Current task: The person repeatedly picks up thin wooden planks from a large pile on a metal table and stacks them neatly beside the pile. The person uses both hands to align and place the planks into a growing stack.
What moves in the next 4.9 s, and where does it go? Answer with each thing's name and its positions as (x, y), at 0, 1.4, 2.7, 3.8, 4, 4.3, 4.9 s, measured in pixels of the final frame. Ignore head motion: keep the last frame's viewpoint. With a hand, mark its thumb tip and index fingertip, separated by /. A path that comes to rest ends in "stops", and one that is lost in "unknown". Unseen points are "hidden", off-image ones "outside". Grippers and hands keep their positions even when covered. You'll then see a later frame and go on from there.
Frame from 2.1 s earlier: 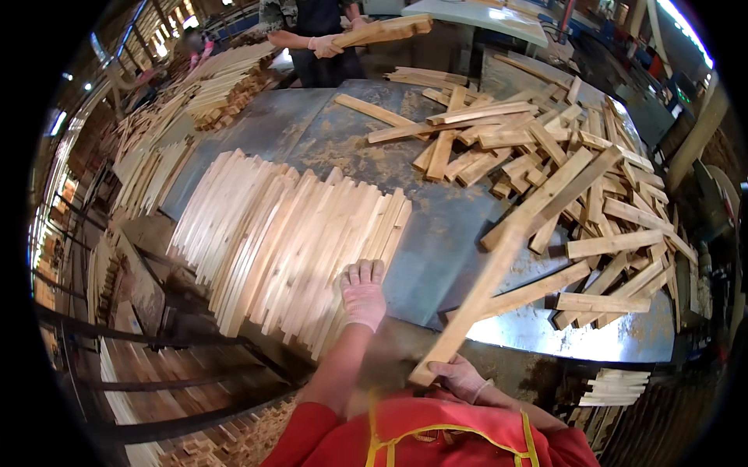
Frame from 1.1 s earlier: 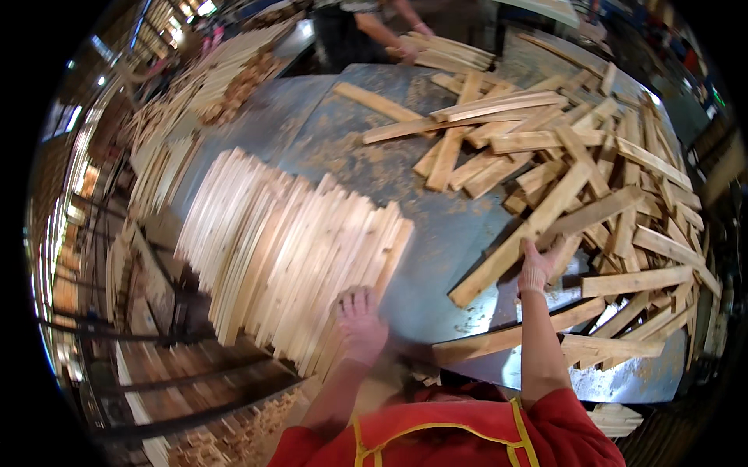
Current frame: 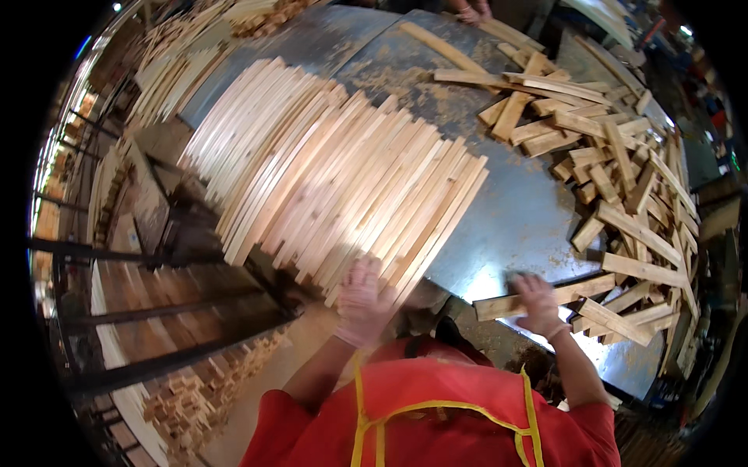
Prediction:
tan wooden plank: (545, 297) (446, 235) hidden hidden hidden hidden hidden
thin pale plank: hidden (414, 201) (549, 250) (451, 235) stops
long wide pale plank: hidden hidden (597, 271) (600, 153) (600, 153) (600, 153) hidden
olive-tan wooden plank: hidden hidden hidden (623, 185) (585, 174) (582, 154) (578, 244)
left hand: (391, 291)/(375, 261) (368, 293)/(359, 259) (498, 301)/(498, 279) (421, 297)/(419, 275) (421, 292)/(421, 282) (427, 285)/(429, 280) (376, 319)/(356, 297)
right hand: (511, 316)/(515, 275) (440, 252)/(457, 225) (598, 262)/(596, 256) (610, 197)/(623, 171) (588, 181)/(587, 158) (580, 167)/(580, 136) (573, 223)/(590, 192)

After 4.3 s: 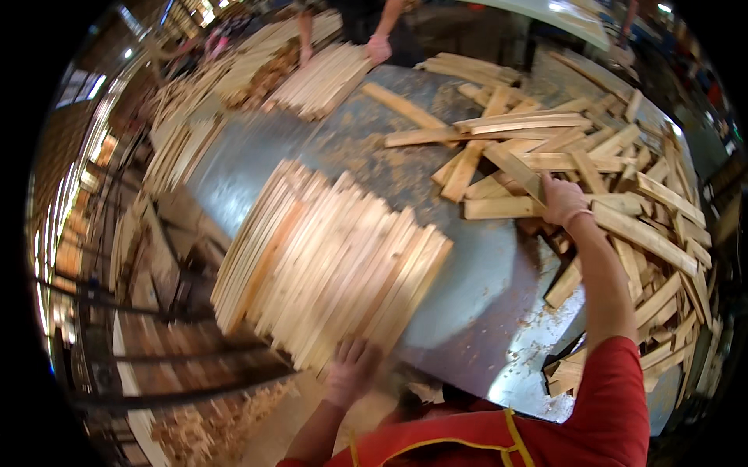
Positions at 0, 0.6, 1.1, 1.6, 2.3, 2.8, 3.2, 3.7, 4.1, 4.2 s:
olive-tan wooden plank: (549, 196) (553, 299) (429, 333) (428, 318) (418, 317) hidden hidden hidden hidden hidden
bundle of pale planks: hidden hidden (397, 315) (397, 315) (397, 315) (414, 306) (450, 254) (441, 295) (410, 278) (419, 272)
left hand: (378, 356)/(378, 352) (340, 383)/(322, 363) (327, 368)/(336, 369) (352, 341)/(347, 321) (277, 351)/(282, 354) (371, 308)/(353, 299) (391, 280)/(362, 249) (351, 303)/(357, 277) (333, 312)/(340, 293) (334, 318)/(339, 297)
right hand: (549, 212)/(546, 176) (545, 276)/(564, 237) (438, 309)/(450, 297) (426, 321)/(440, 299) (420, 316)/(438, 292) (440, 306)/(460, 285) (449, 292)/(472, 258) (455, 327)/(477, 301) (425, 343)/(442, 309) (431, 338)/(451, 310)

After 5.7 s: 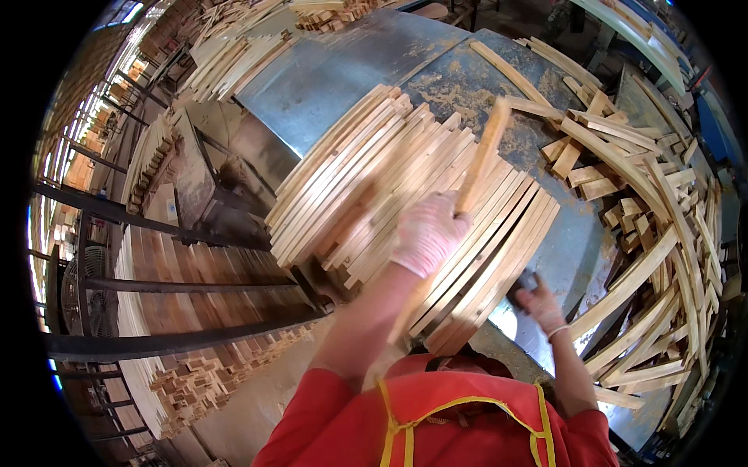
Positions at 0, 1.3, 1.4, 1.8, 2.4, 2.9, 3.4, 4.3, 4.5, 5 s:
orange-brown plank: (458, 216) (407, 178) (387, 158) (356, 119) stops
light wooden plank: hidden hidden hidden hidden (652, 263) (530, 195) (437, 182) (424, 175) (459, 196) (393, 151)
tan wooden plank: hidden hidden hidden hidden (643, 208) (545, 163) (390, 152) (413, 144) (413, 144) hidden
straight yellowish plank: hidden hidden hidden hidden hidden hidden hidden (649, 299) (560, 245) (433, 172)
left hand: (464, 216)/(455, 203) (403, 233)/(394, 217) (386, 214)/(377, 203) (333, 181)/(331, 161) (395, 190)/(404, 156) (486, 203)/(478, 193) (359, 227)/(356, 218) (400, 222)/(391, 198) (438, 222)/(442, 209) (400, 212)/(392, 192)
right hand: (516, 291)/(530, 273) (473, 260)/(471, 267) (456, 243)/(457, 249) (371, 185)/(380, 191) (647, 270)/(659, 286) (496, 206)/(507, 205) (421, 196)/(424, 202) (623, 290)/(641, 310) (524, 251)/(541, 257) (442, 242)/(446, 228)

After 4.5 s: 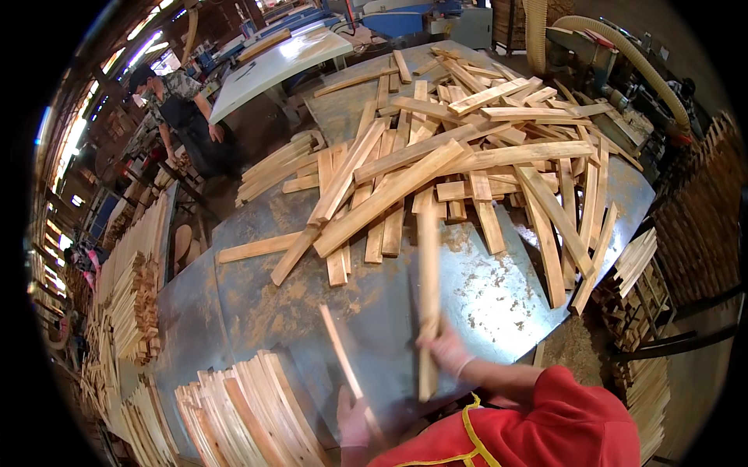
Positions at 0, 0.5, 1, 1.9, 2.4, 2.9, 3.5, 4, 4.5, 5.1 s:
light wooden plank: (348, 371) (288, 404) hidden hidden hidden hidden hidden hidden hidden hidden
straight yellowish plank: (429, 292) (319, 380) (301, 407) (301, 407) hidden hidden hidden hidden hidden hidden
long golden plank: (389, 196) (389, 196) (385, 206) (359, 318) (259, 412) (235, 446) hidden hidden hidden hidden
long grey-brown plank: (415, 153) (415, 153) (407, 144) (346, 349) (344, 349) (348, 321) (284, 428) (414, 210) stops
yellow wooden plank: hidden hidden hidden hidden (350, 319) (350, 319) (350, 319) (350, 319) (344, 309) (328, 392)
brownish wooden plank: hidden hidden hidden hidden hidden hidden hidden (526, 229) (496, 236) (344, 388)
left hand: (363, 400)/(355, 388) (344, 423)/(324, 419) (385, 398)/(357, 388) (399, 387)/(369, 375) (283, 455)/(265, 448) (251, 461)/(251, 462) (283, 445)/(259, 438) (334, 431)/(303, 421) (394, 363)/(356, 349) (378, 437)/(347, 429)
right hand: (419, 338)/(433, 314) (382, 411)/(372, 394) (447, 149)/(447, 121) (406, 343)/(408, 333) (384, 316)/(383, 283) (412, 303)/(405, 273) (377, 392)/(376, 376) (428, 305)/(426, 279) (486, 257)/(514, 231) (351, 398)/(348, 370)

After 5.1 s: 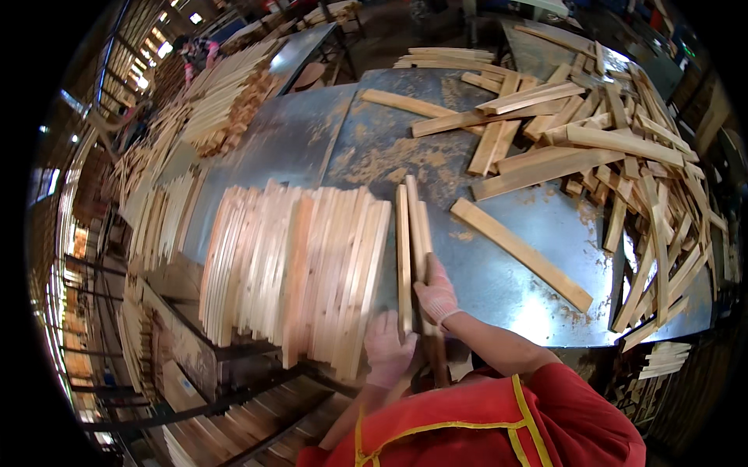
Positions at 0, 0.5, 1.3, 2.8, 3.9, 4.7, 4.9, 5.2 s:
yellow wooden plank: (404, 263) (385, 258) hidden hidden hidden hidden hidden hidden
brownish wooden plank: (423, 269) (396, 268) hidden hidden hidden hidden hidden hidden
flat golden plank: (522, 253) (527, 249) (421, 252) hidden hidden hidden hidden hidden
slim tan plank: hidden hidden (538, 231) (437, 271) hidden hidden hidden hidden
bundle of light planks: hidden hidden hidden (385, 288) (413, 267) (415, 260) (397, 282) (401, 277)
left hand: (411, 335)/(389, 309) (431, 321)/(414, 291) (409, 315)/(392, 293) (376, 362)/(345, 351) (382, 274)/(357, 276) (356, 266)/(349, 238) (346, 295)/(345, 273) (345, 297)/(345, 281)
right hand: (419, 283)/(433, 256) (513, 262)/(525, 246) (503, 261)/(512, 257) (435, 263)/(439, 251) (437, 259)/(448, 243) (459, 240)/(473, 208) (440, 302)/(452, 263) (447, 294)/(458, 267)

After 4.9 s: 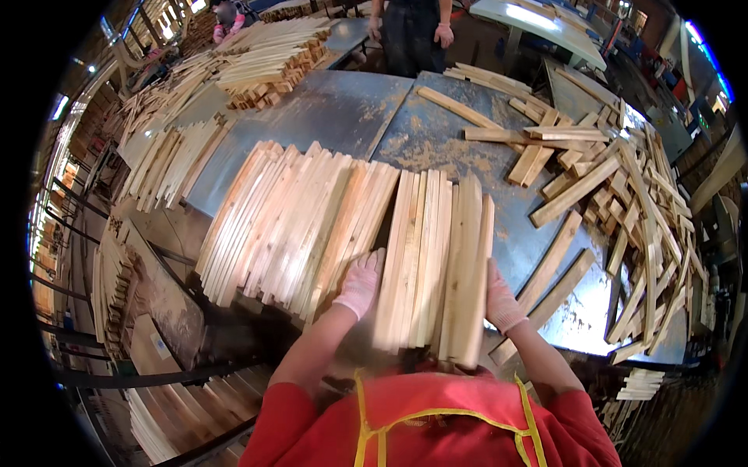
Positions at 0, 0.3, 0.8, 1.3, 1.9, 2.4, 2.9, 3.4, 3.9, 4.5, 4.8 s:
bundle of light planks: (435, 266) (437, 263) (423, 255) (428, 266) stops
pinkish wooden plank: (549, 263) (549, 263) (549, 263) (542, 271) (480, 273) (482, 274) (462, 272) stops
dull tan plank: (547, 306) (547, 306) (547, 306) (547, 306) (547, 306) (547, 306) (547, 306) (547, 306) (547, 311) (470, 279) (471, 271)
left hand: (382, 270)/(385, 248) (379, 272)/(380, 257) (432, 319)/(404, 288) (453, 343)/(440, 310) (462, 347)/(458, 314) (425, 346)/(425, 320) (362, 333)/(371, 333) (342, 321)/(351, 319) (347, 301)/(339, 271) (367, 306)/(350, 273) (384, 302)/(375, 272)
right hand: (474, 291)/(490, 257) (481, 284)/(490, 263) (451, 282)/(456, 270) (535, 279)/(556, 260) (456, 295)/(483, 263) (465, 289)/(486, 262) (481, 284)/(483, 268) (474, 290)/(474, 272) (529, 300)/(554, 284) (471, 283)/(476, 267) (467, 216)/(471, 197)

